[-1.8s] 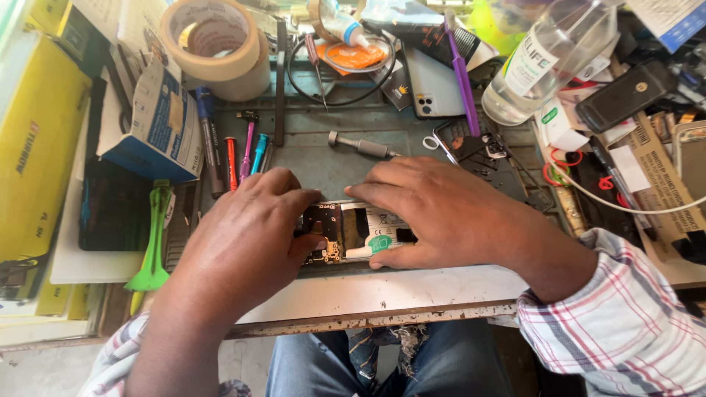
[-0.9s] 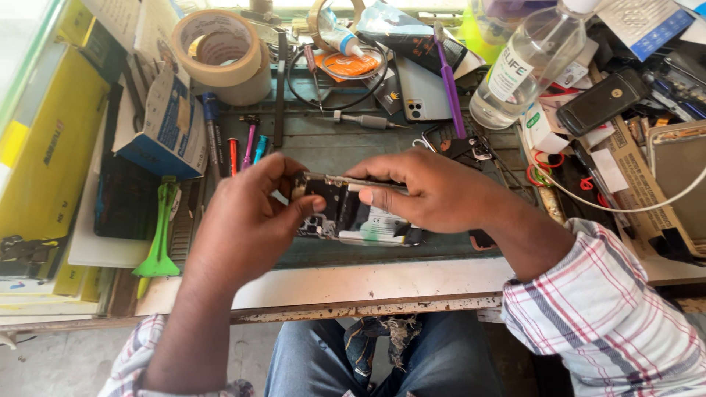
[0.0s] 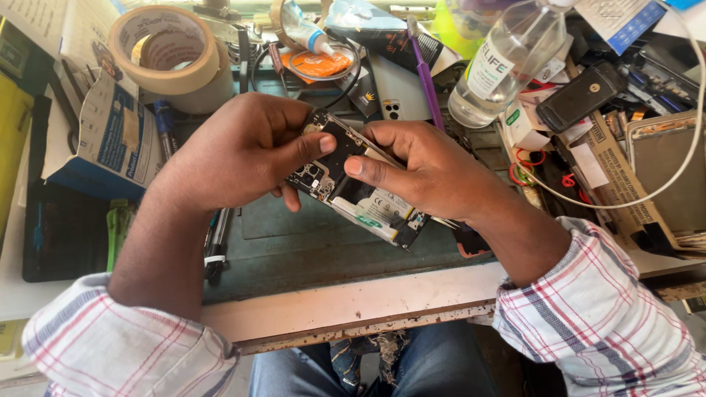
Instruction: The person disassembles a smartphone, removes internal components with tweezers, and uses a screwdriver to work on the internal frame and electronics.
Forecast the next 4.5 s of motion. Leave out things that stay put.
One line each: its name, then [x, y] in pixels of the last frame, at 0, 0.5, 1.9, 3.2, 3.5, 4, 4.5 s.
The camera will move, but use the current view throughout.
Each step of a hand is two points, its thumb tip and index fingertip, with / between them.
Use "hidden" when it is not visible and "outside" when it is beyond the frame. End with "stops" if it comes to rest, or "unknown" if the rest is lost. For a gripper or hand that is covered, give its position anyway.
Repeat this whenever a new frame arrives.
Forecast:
opened smartphone with exposed battery: [360, 180] [367, 177] [371, 168] [372, 154] [364, 139] [355, 137] [364, 149]
left hand: [335, 142]/[324, 159] [334, 135]/[332, 159] [366, 195]/[365, 186] [365, 190]/[368, 207] [352, 164]/[346, 191] [342, 152]/[339, 182] [354, 165]/[345, 184]
right hand: [352, 168]/[340, 164] [363, 148]/[354, 162] [372, 125]/[357, 143] [374, 119]/[357, 116] [410, 90]/[370, 101] [384, 126]/[357, 111] [395, 105]/[369, 117]

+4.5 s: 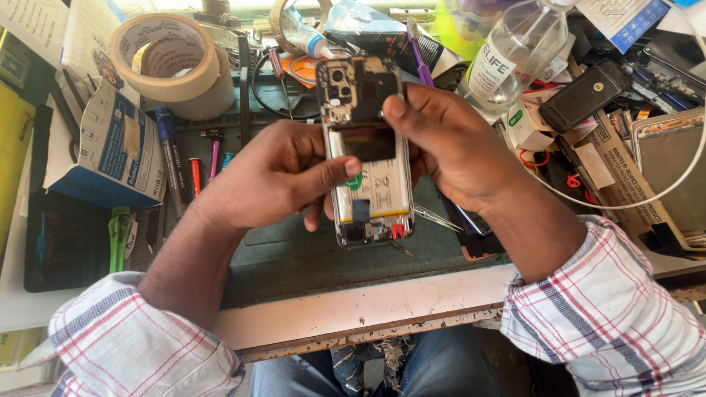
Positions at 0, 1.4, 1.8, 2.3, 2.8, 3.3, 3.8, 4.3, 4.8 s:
opened smartphone with exposed battery: [366, 152] [372, 188] [375, 189] [338, 141] [291, 72] [291, 76] [293, 79] [298, 81] [300, 83]
thin silver-purple phone frame: [468, 215] [468, 215] [468, 215] [468, 215] [468, 215] [468, 215] [468, 215] [465, 173] [478, 167]
purple-handled brush: [424, 71] [424, 71] [424, 71] [424, 71] [424, 71] [432, 76] [399, 58] stops
left hand: [357, 168]/[348, 188] [358, 146]/[340, 185] [358, 149]/[348, 198] [319, 101]/[332, 120] [246, 45]/[267, 54] [249, 46]/[276, 67] [257, 51]/[281, 71] [263, 50]/[287, 71] [262, 50]/[290, 76]
right hand: [398, 107]/[371, 119] [389, 115]/[360, 142] [389, 114]/[360, 145] [436, 57]/[431, 68] [459, 163]/[497, 132] [438, 151]/[472, 115] [418, 102]/[417, 77] [440, 184]/[475, 131] [464, 178]/[490, 122]

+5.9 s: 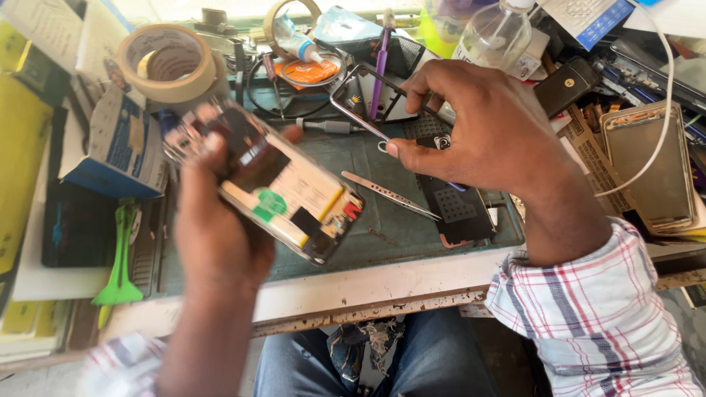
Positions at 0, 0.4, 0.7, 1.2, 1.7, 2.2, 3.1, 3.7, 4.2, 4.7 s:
opened smartphone with exposed battery: [267, 180] [288, 205] [295, 207] [298, 204] [297, 191] [290, 197] [270, 206] [269, 204] stops
thin silver-purple phone frame: [406, 124] [380, 151] [349, 177] [310, 195] [283, 199] [288, 199] [269, 210] [264, 206] [261, 202] [259, 206]
left hand: [212, 145]/[246, 125] [237, 173]/[278, 160] [244, 177]/[289, 162] [178, 222]/[263, 152] [175, 229]/[260, 150] [181, 233]/[242, 160] [192, 192]/[244, 158] [196, 190]/[234, 156] [198, 190]/[255, 165] [185, 198]/[230, 164]
right hand: [398, 148]/[419, 103] [375, 177]/[398, 136] [347, 208]/[366, 166] [322, 239]/[350, 191] [300, 249]/[313, 187] [296, 254]/[294, 172] [310, 258]/[257, 205] [341, 273]/[278, 185] [335, 265]/[276, 165] [314, 247]/[259, 220]

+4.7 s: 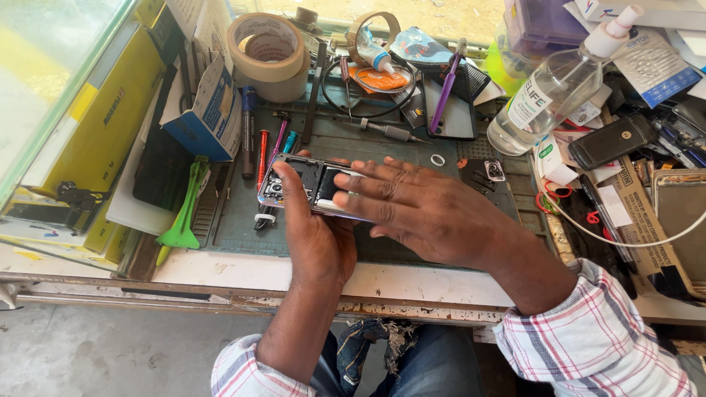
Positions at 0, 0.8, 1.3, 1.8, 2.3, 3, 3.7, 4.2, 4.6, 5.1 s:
opened smartphone with exposed battery: [336, 191] [338, 187] [335, 187] [333, 189] [335, 189] [336, 195] [362, 211] [368, 221] [364, 219] [358, 216]
thin silver-purple phone frame: [336, 191] [338, 187] [335, 187] [333, 189] [335, 189] [336, 195] [362, 211] [368, 221] [364, 219] [358, 216]
left hand: [273, 174]/[309, 153] [308, 168]/[326, 156] [310, 174]/[307, 150] [314, 172]/[308, 149] [318, 173]/[311, 148] [324, 181]/[311, 148] [349, 193]/[346, 154] [355, 200]/[357, 155] [345, 192]/[350, 158] [338, 190]/[340, 153]
right hand: [374, 237]/[337, 202] [381, 248]/[361, 153] [378, 245]/[346, 181] [385, 218]/[335, 199] [378, 222]/[336, 206] [407, 170]/[403, 200] [410, 184]/[391, 210] [408, 196]/[418, 235] [410, 208]/[425, 241] [424, 220]/[437, 247]

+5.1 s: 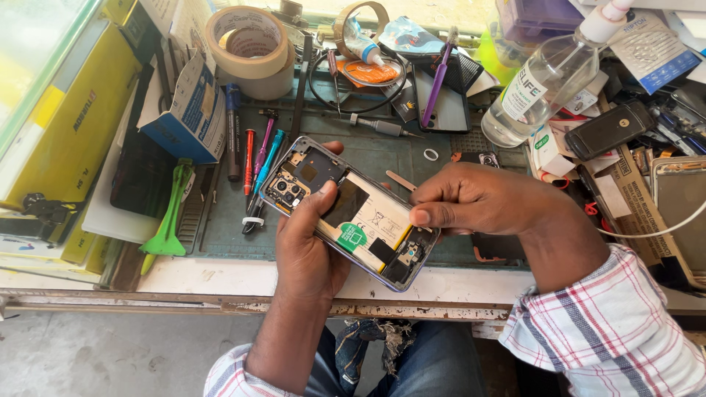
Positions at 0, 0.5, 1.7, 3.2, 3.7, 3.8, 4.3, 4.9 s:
opened smartphone with exposed battery: [351, 213] [362, 218] [395, 246] [420, 277] [423, 281] [423, 280] [388, 231] [357, 220]
thin silver-purple phone frame: [351, 213] [362, 218] [395, 246] [420, 277] [423, 281] [423, 280] [388, 231] [357, 220]
left hand: [329, 186]/[330, 147] [344, 191]/[350, 145] [390, 209]/[397, 153] [429, 247]/[451, 246] [431, 249]/[440, 260] [430, 249]/[449, 258] [366, 199]/[382, 159] [330, 186]/[347, 153]
right hand: [420, 215]/[435, 241] [419, 195]/[428, 231] [406, 178]/[409, 213] [386, 196]/[396, 215] [381, 217]/[398, 219] [379, 214]/[394, 219] [409, 164]/[432, 209] [393, 193]/[387, 228]

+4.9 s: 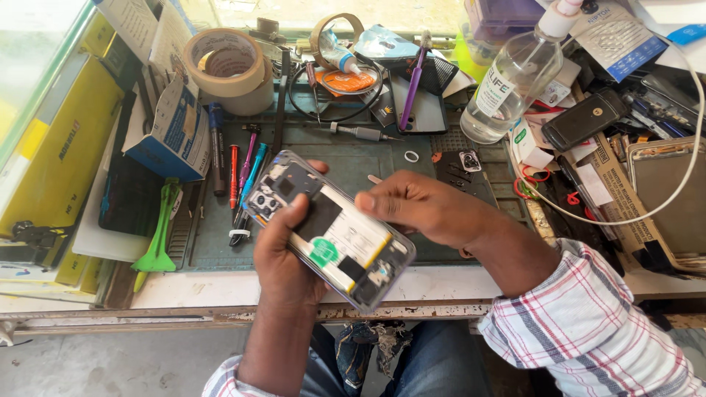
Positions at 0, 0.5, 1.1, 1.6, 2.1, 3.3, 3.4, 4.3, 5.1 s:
opened smartphone with exposed battery: [330, 229] [312, 219] [292, 201] [285, 197] [280, 193] [309, 193] [310, 188] [331, 193] [328, 188]
thin silver-purple phone frame: [330, 229] [312, 219] [292, 201] [285, 197] [280, 193] [309, 195] [310, 190] [331, 195] [328, 191]
left hand: [300, 199]/[316, 166] [278, 193]/[294, 160] [253, 182]/[272, 146] [243, 183]/[256, 149] [239, 183]/[255, 153] [256, 183]/[288, 158] [242, 204]/[286, 160] [277, 189]/[288, 167] [339, 205]/[296, 161]
right hand: [362, 202]/[361, 235] [367, 189]/[383, 235] [363, 193]/[403, 232] [347, 223]/[379, 253] [340, 225]/[334, 247] [340, 211]/[318, 190] [339, 206]/[320, 184] [344, 217]/[334, 169] [356, 198]/[328, 169]

